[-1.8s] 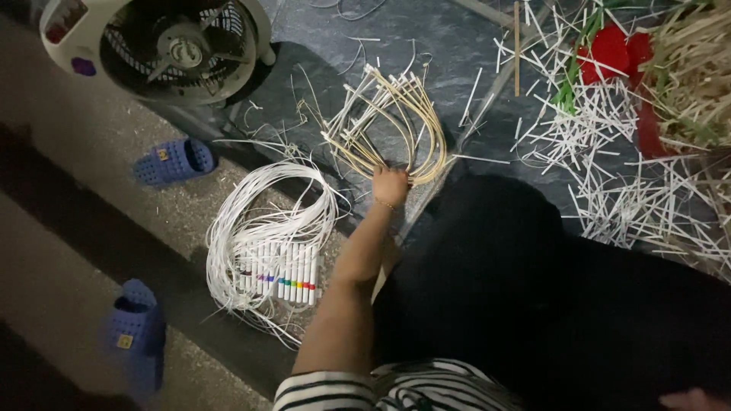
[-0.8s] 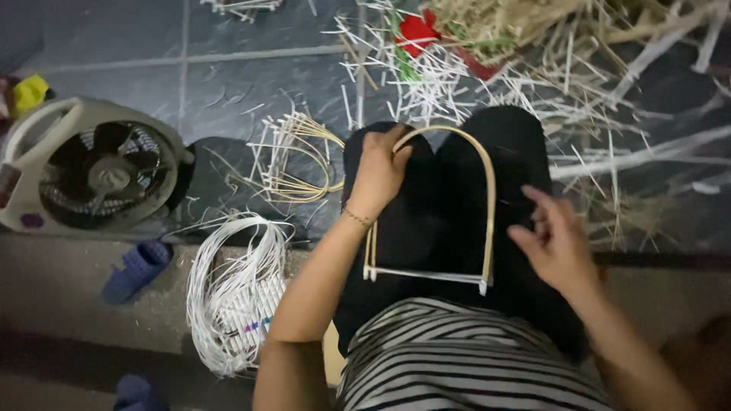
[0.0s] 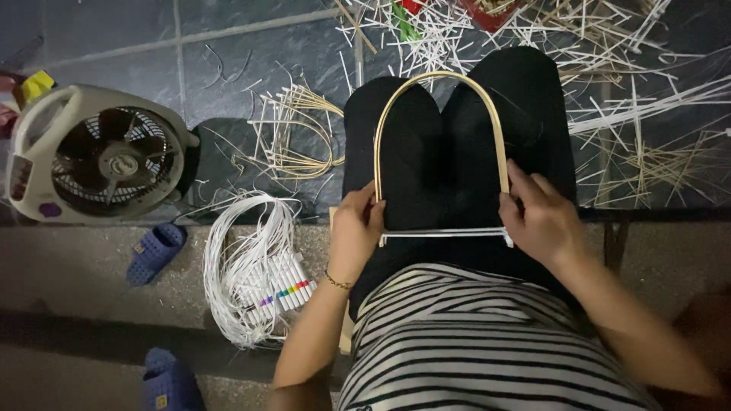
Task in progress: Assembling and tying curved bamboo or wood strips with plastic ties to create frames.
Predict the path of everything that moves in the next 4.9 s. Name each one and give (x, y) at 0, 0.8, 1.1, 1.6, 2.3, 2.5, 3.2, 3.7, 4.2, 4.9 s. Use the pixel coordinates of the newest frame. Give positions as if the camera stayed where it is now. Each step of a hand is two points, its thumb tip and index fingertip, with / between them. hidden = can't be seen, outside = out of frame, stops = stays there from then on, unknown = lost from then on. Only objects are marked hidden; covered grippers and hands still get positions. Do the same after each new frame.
curved bamboo frame bundle with white crossbars: (441, 158) (444, 154) (447, 155) (446, 154) (443, 151) (444, 149) (445, 114) (440, 132) stops
left hand: (381, 204)/(377, 181) (380, 197)/(379, 179) (381, 198)/(380, 181) (383, 199)/(380, 183) (381, 199)/(379, 184) (380, 199)/(378, 184) (370, 169)/(369, 150) (376, 157)/(380, 143) (406, 149)/(399, 108) (420, 137)/(419, 107)
right hand: (503, 198)/(510, 161) (506, 195)/(512, 159) (509, 195)/(515, 156) (509, 193)/(516, 157) (505, 190)/(511, 156) (506, 188)/(519, 157) (511, 165)/(511, 140) (495, 161)/(494, 149) (466, 157)/(472, 97) (456, 146)/(469, 131)

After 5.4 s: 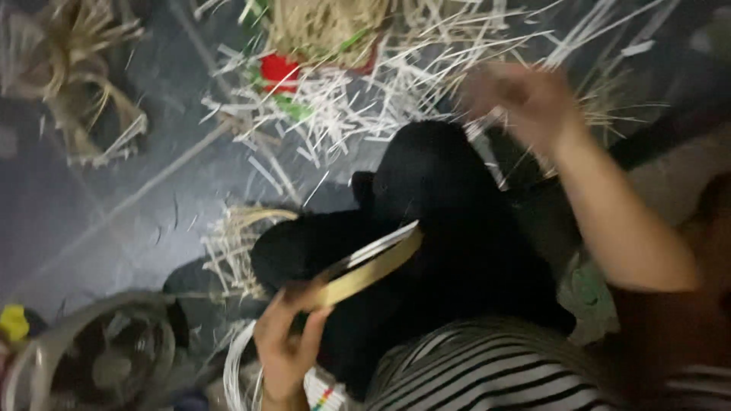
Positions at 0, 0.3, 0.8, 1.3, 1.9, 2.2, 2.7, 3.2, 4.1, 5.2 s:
curved bamboo frame bundle with white crossbars: (365, 266) (367, 259) (371, 247) (373, 237) (372, 261) (366, 256) (361, 260) (356, 267) (348, 268) (360, 278)
long white plastic tie strip: hidden hidden (532, 64) outside (350, 185) (355, 193) (447, 319) (459, 300) (457, 300) (362, 242)
right hand: (489, 100)/(471, 89) (512, 104)/(513, 113) (466, 101)/(467, 103) (471, 15)/(464, 15) (351, 193)/(345, 183) (338, 234)/(318, 228) (406, 293)/(400, 297) (379, 292)/(376, 297) (367, 294)/(372, 297) (385, 276)/(391, 267)

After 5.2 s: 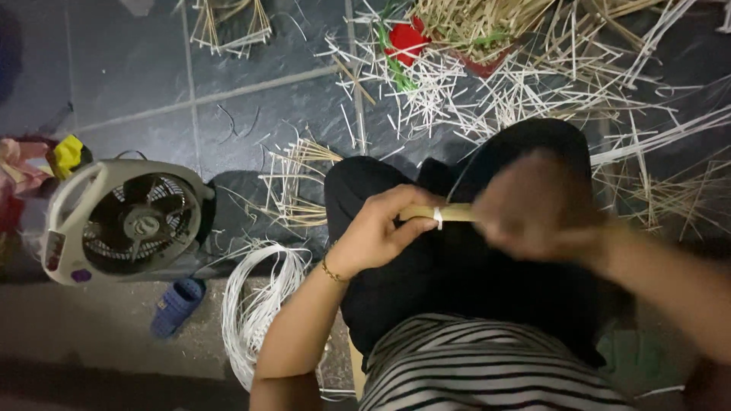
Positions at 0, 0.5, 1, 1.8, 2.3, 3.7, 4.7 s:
curved bamboo frame bundle with white crossbars: (445, 212) (443, 225) (463, 221) (458, 224) (459, 219) (455, 217) (452, 221)
long white plastic tie strip: (463, 180) (484, 249) (499, 126) (422, 185) (467, 134) (477, 278) (464, 276)
left hand: (433, 226)/(435, 208) (441, 239)/(446, 221) (442, 244)/(447, 218) (447, 248)/(444, 218) (441, 236)/(446, 212) (444, 234)/(445, 217) (444, 235)/(449, 218)
right hand: (469, 220)/(478, 215) (450, 231)/(456, 219) (497, 112)/(506, 121) (445, 185)/(458, 186) (501, 181)/(516, 187) (458, 257)/(454, 248) (458, 277)/(453, 264)

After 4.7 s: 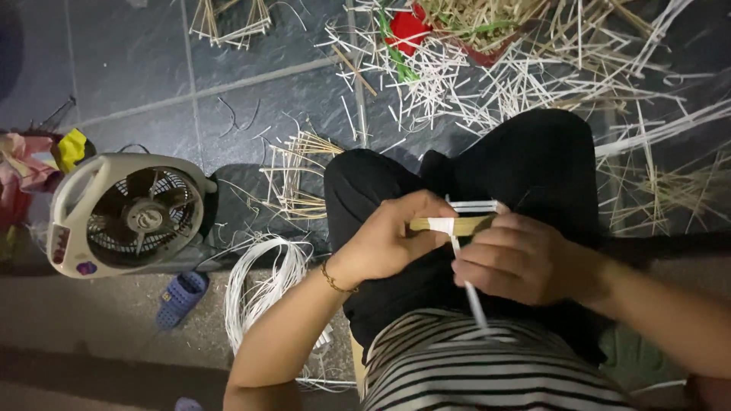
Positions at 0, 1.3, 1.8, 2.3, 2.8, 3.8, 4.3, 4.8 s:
long white plastic tie strip: (466, 280) (432, 267) (486, 285) (511, 154) (486, 163) (505, 239) (476, 190) (458, 191)
left hand: (446, 236)/(452, 218) (436, 228)/(443, 206) (440, 238)/(450, 219) (447, 240)/(443, 215) (441, 240)/(453, 218) (461, 236)/(451, 216) (460, 240)/(433, 210) (462, 241)/(433, 214)
right hand: (460, 279)/(454, 267) (442, 268)/(429, 267) (470, 269)/(470, 259) (479, 184)/(472, 191) (474, 193)/(482, 196) (516, 176)/(498, 146) (451, 204)/(448, 190) (442, 213)/(441, 194)

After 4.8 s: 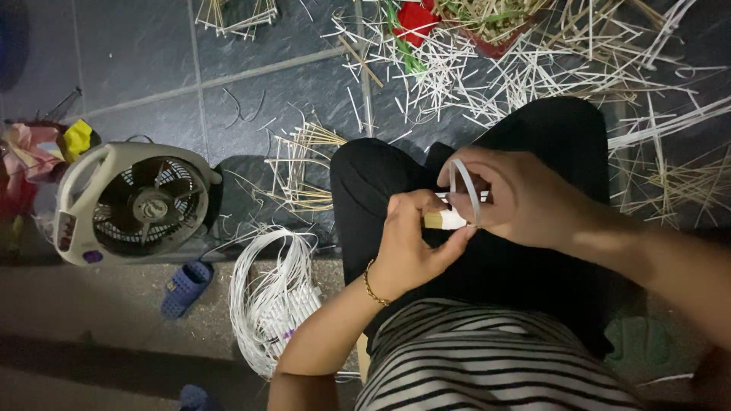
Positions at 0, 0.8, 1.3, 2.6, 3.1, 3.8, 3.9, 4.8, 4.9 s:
long white plastic tie strip: (466, 180) (463, 198) (472, 193) (457, 206) (454, 223) (472, 200) (474, 199) (495, 199) (492, 199)
right hand: (449, 203)/(448, 183) (446, 212)/(448, 190) (454, 204)/(455, 184) (449, 211)/(453, 189) (450, 208)/(455, 195) (454, 207)/(459, 197) stops

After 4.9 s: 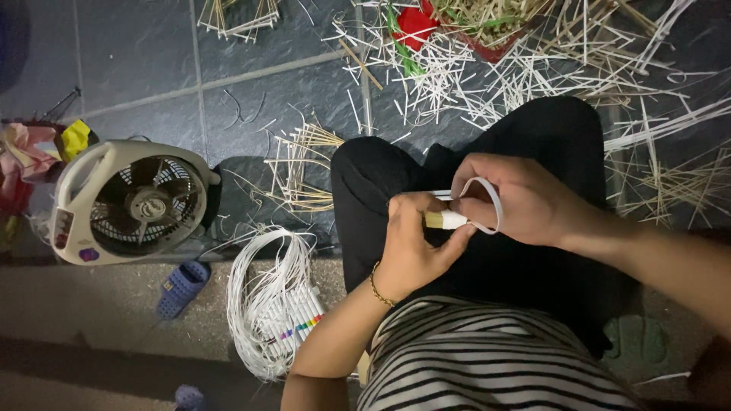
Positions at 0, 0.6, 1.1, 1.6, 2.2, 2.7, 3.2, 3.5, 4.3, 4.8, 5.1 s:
curved bamboo frame bundle with white crossbars: (443, 216) (444, 215) (472, 210) (465, 196) (436, 242) (426, 272) (448, 267) (453, 298) (482, 214) (460, 223) (452, 222)
long white plastic tie strip: (493, 196) (494, 192) (495, 178) (423, 133) (390, 102) (408, 160) (446, 167) (493, 227) (523, 180) (501, 194) (494, 195)
green-handled scissors: hidden hidden hidden (627, 294) (651, 218) (516, 174) (660, 295) hidden hidden hidden hidden
left hand: (470, 228)/(439, 203) (471, 227)/(440, 203) (468, 227)/(446, 197) (442, 197)/(441, 186) (396, 107)/(397, 101) (390, 116)/(401, 109) (444, 113)/(450, 92) (522, 167)/(522, 146) (478, 230)/(469, 201) (486, 247)/(446, 213) (488, 249)/(446, 212)
right hand: (462, 208)/(461, 197) (459, 211)/(460, 198) (505, 155)/(491, 142) (616, 320)/(640, 293) (625, 241)/(658, 218) (490, 224)/(510, 141) (677, 291)/(692, 275) (653, 275)/(659, 246) (543, 98)/(536, 86) (473, 207)/(466, 186) (470, 209)/(466, 186)

